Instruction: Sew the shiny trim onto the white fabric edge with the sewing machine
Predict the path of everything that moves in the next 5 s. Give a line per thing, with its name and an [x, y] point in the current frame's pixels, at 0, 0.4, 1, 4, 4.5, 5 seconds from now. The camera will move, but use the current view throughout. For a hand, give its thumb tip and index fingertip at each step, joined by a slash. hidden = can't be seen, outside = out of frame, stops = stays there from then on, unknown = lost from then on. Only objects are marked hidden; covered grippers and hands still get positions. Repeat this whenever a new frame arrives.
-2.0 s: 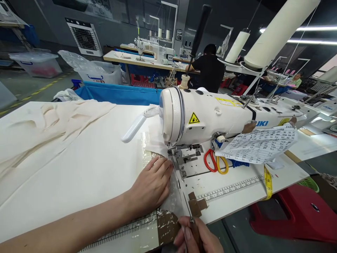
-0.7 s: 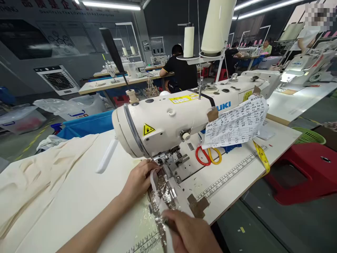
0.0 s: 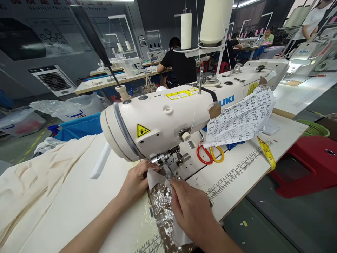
sheer white fabric piece: [164, 188] [164, 186] [161, 184] [181, 229] [174, 230] [169, 223]
wooden-handled awl: [171, 183] [171, 180] [176, 178] hidden [184, 204] [178, 196]
left hand: [157, 171]/[158, 172] [158, 171]/[158, 171] [158, 170]/[158, 169] [153, 178]/[164, 172] [154, 178]/[164, 172] [155, 182]/[165, 175]

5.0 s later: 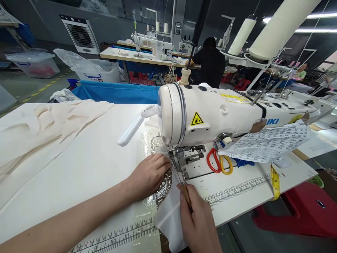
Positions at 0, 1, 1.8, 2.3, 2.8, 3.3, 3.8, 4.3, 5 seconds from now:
sheer white fabric piece: [170, 211] [166, 193] [167, 183] [167, 183] [167, 183] [166, 183] [167, 185] [167, 184] [174, 214]
wooden-handled awl: [184, 190] [180, 193] [180, 178] [179, 177] [182, 173] [181, 172] [182, 172] [181, 171] [193, 224]
left hand: [165, 169]/[174, 167] [169, 157]/[168, 160] [170, 157]/[169, 161] [170, 157]/[169, 161] [170, 158]/[166, 161] [168, 158]/[165, 160] [165, 160]/[167, 158] [168, 157]/[167, 160] [168, 172]/[173, 164]
right hand: [184, 194]/[177, 186] [179, 205]/[174, 189] [184, 185]/[179, 174] [184, 183]/[178, 173] [182, 184]/[179, 173] [182, 182]/[178, 172] [182, 183]/[178, 171] [181, 183]/[178, 172] [197, 232]/[191, 216]

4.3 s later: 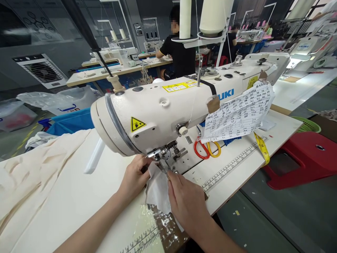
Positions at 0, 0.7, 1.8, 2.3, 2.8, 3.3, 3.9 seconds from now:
sheer white fabric piece: [158, 190] [170, 217] [172, 213] [170, 205] [164, 194] [166, 197] [158, 178]
wooden-handled awl: [171, 171] [190, 219] [176, 198] [172, 196] [168, 187] [173, 197] [200, 184]
left hand: [153, 163]/[154, 165] [156, 178]/[161, 167] [161, 188]/[164, 168] [162, 192]/[167, 172] [157, 180]/[161, 166] [162, 186]/[165, 170] [166, 188]/[166, 171]
right hand: [172, 183]/[168, 173] [194, 226]/[187, 212] [187, 203]/[176, 196] [182, 201]/[171, 197] [177, 192]/[168, 187] [179, 203]/[169, 196] [193, 188]/[192, 186]

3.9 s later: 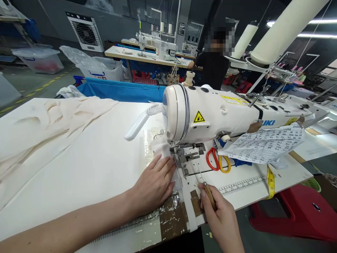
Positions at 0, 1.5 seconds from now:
sheer white fabric piece: [170, 169] [160, 143]
wooden-handled awl: [207, 189] [177, 188]
left hand: [175, 180]/[177, 166] [170, 171]/[173, 159]
right hand: [201, 190]/[197, 188] [176, 187]/[170, 176]

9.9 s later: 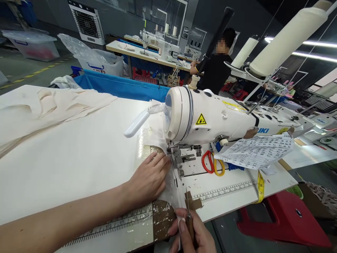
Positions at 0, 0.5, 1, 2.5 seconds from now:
sheer white fabric piece: [173, 186] [174, 190] [166, 184] [166, 172]
wooden-handled awl: hidden hidden [176, 208] [178, 170]
left hand: [165, 176]/[172, 162] [165, 162]/[168, 159] [167, 155]/[166, 158] [165, 153]/[164, 155]

